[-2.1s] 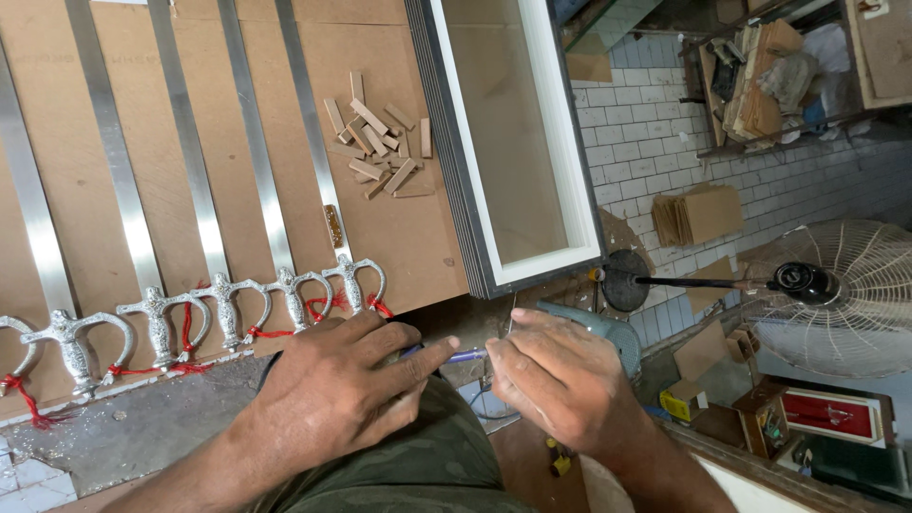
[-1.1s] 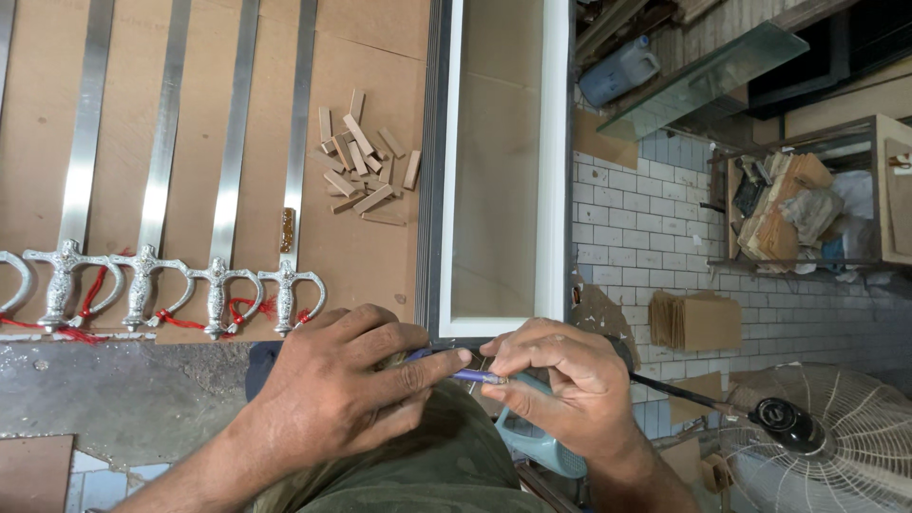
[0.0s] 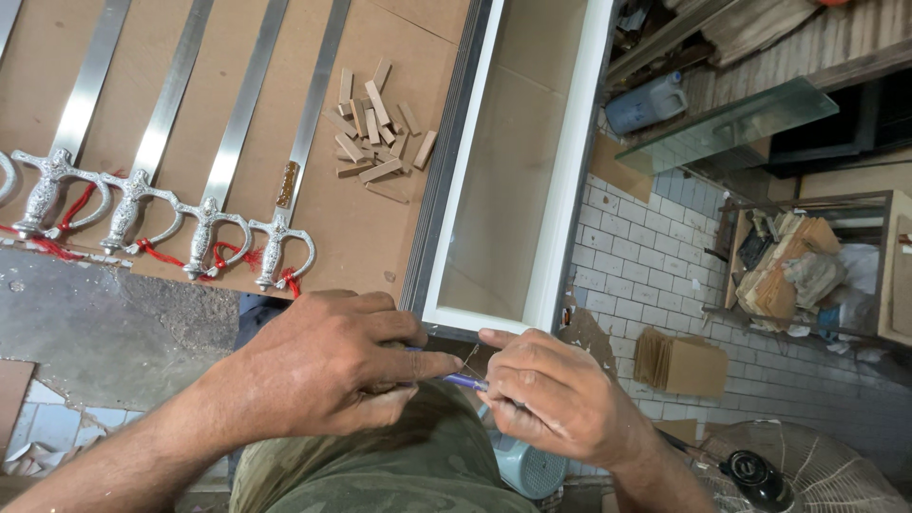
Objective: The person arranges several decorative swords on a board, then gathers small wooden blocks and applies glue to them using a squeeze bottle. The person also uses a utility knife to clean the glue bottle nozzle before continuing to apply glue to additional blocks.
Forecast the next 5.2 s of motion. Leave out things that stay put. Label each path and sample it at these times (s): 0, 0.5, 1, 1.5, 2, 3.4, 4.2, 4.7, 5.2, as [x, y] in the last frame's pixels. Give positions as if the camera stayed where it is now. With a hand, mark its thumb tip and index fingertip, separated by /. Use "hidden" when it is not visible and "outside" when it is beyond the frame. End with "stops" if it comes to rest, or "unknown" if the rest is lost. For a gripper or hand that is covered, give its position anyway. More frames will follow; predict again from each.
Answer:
glue squeeze bottle with purple nozzle: [399, 370] [384, 389] [379, 373] [373, 366] [359, 353] [372, 337] [365, 319] [354, 312] [351, 309]
left hand: [393, 400]/[448, 363] [386, 408]/[445, 365] [388, 400]/[430, 352] [380, 397]/[417, 355] [379, 395]/[423, 347] [389, 373]/[432, 321] [393, 359]/[441, 306] [384, 343]/[429, 304] [383, 345]/[434, 314]
right hand: [482, 408]/[489, 393] [502, 388]/[524, 374] [472, 367]/[478, 355] [468, 362]/[471, 354] [498, 334]/[507, 334] [501, 357]/[501, 354] [491, 333]/[500, 324] [478, 329]/[481, 320] [477, 346]/[480, 337]

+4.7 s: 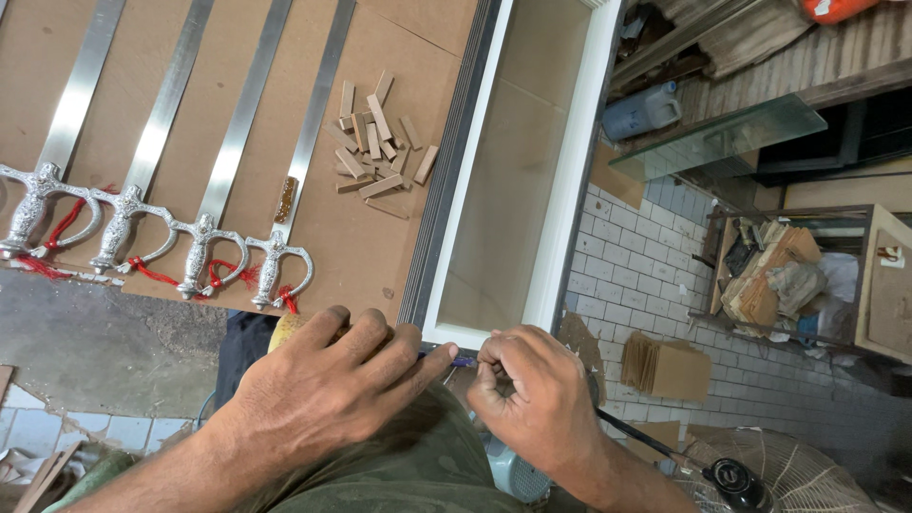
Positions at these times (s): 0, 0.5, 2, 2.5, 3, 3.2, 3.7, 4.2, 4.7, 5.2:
glue squeeze bottle with purple nozzle: [363, 352] [361, 350] [391, 387] [607, 466] [745, 503] [770, 491] [820, 389] [804, 297] [870, 191] [823, 87]
left hand: [393, 382]/[440, 344] [393, 386]/[445, 355] [385, 439]/[471, 429] outside/[663, 508] outside outside [821, 406]/[846, 405] [807, 291]/[803, 299] [886, 187]/[883, 191] [841, 69]/[838, 62]
right hand: [486, 365]/[490, 358] [485, 381]/[488, 374] [455, 469]/[468, 454] outside outside outside [851, 420]/[851, 411] [903, 301]/[911, 298] outside outside

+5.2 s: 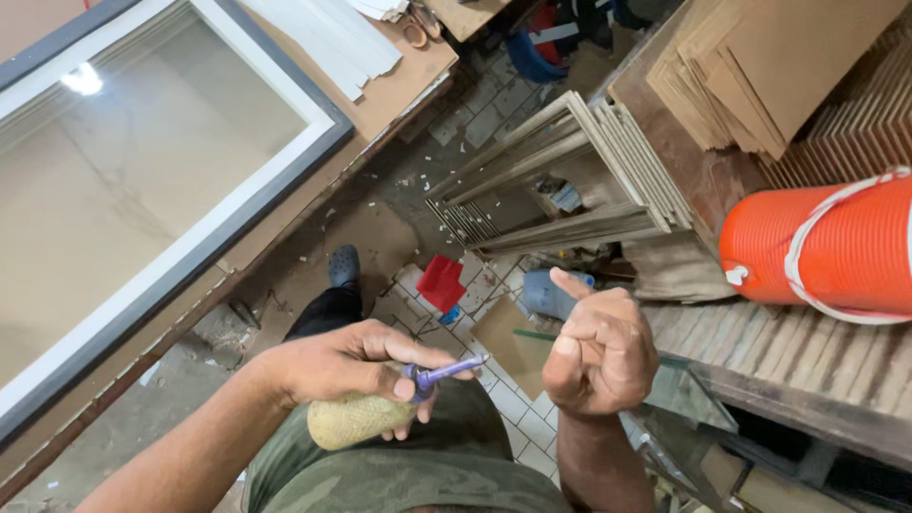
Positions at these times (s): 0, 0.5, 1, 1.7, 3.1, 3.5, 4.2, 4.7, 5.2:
glue squeeze bottle with purple nozzle: [373, 409] [270, 161] outside outside outside outside outside outside outside
left hand: [413, 392]/[467, 373] [297, 134]/[333, 91] outside outside outside outside outside outside outside
right hand: [570, 329]/[577, 315] [448, 31]/[455, 26] outside outside outside outside outside outside outside

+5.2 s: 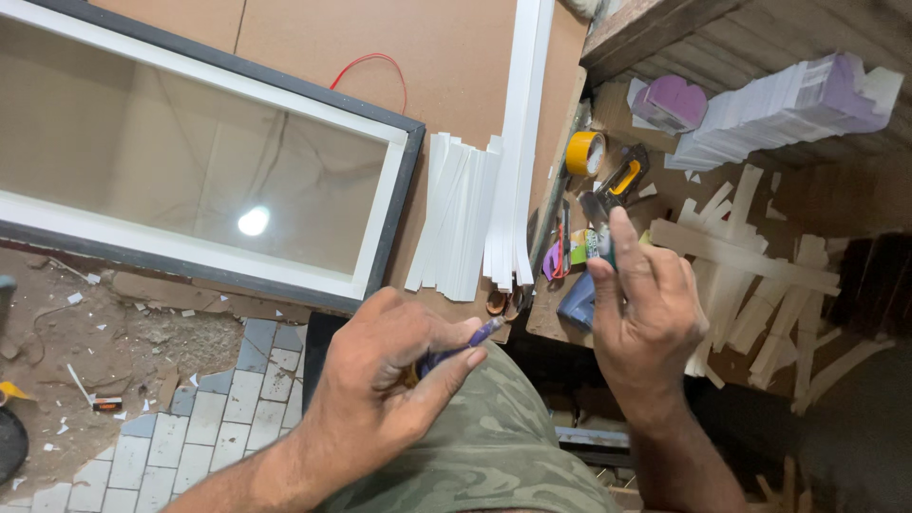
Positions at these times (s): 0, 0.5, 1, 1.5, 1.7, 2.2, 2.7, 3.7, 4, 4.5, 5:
glue squeeze bottle with purple nozzle: [419, 373] [414, 400] [394, 447] [347, 449] [297, 464] [109, 510] outside outside outside outside outside
teal and red utility knife: [608, 249] [569, 324] [550, 335] [482, 328] [429, 335] [283, 357] [98, 440] [168, 349] [203, 408] [130, 424] [113, 446]
left hand: [477, 356]/[476, 335] [475, 380]/[474, 361] [457, 397]/[470, 389] [403, 397]/[408, 389] [353, 407]/[363, 387] [143, 428]/[174, 364] [22, 488]/[34, 410] outside/[37, 444] [38, 495]/[62, 419] [67, 494]/[18, 430] outside/[72, 470]
right hand: [576, 264]/[605, 221] [513, 346]/[509, 319] [501, 363]/[492, 351] [446, 346]/[439, 339] [393, 353]/[393, 346] [239, 372]/[261, 335] [93, 472]/[58, 386] [172, 371]/[135, 314] [145, 422]/[171, 376] [85, 446]/[90, 434] [72, 461]/[90, 442]

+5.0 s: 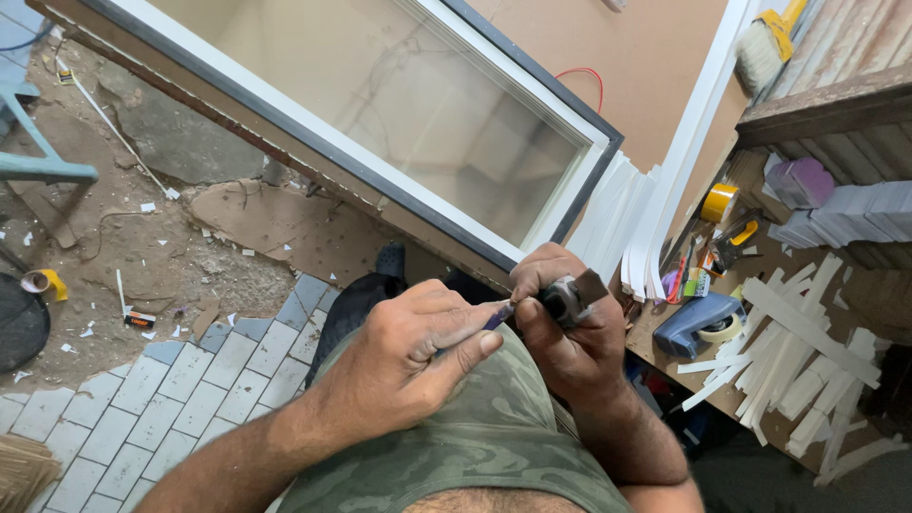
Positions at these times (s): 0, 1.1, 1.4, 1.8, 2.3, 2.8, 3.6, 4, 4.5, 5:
glue squeeze bottle with purple nozzle: [442, 370] [386, 433] [242, 413] outside outside outside hidden hidden hidden outside
teal and red utility knife: [563, 299] [485, 258] [286, 246] outside outside outside outside hidden outside outside
left hand: [493, 346]/[509, 311] [402, 352]/[428, 313] [233, 338]/[247, 283] outside outside outside outside unknown
right hand: [523, 304]/[519, 295] [451, 280]/[445, 284] [294, 261]/[272, 220] outside outside outside outside unknown

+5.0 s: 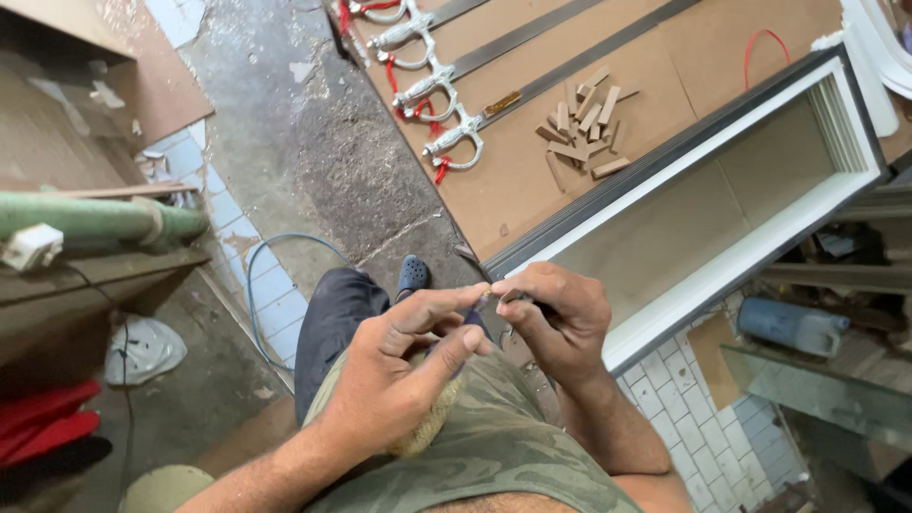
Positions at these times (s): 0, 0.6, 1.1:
glue squeeze bottle with purple nozzle: [433, 406] [487, 118] [632, 248]
teal and red utility knife: [530, 301] [540, 188] [540, 188]
left hand: [468, 339]/[475, 292] [491, 73]/[500, 79] [557, 112]/[578, 121]
right hand: [510, 299]/[506, 284] [530, 170]/[512, 160] [627, 264]/[634, 258]

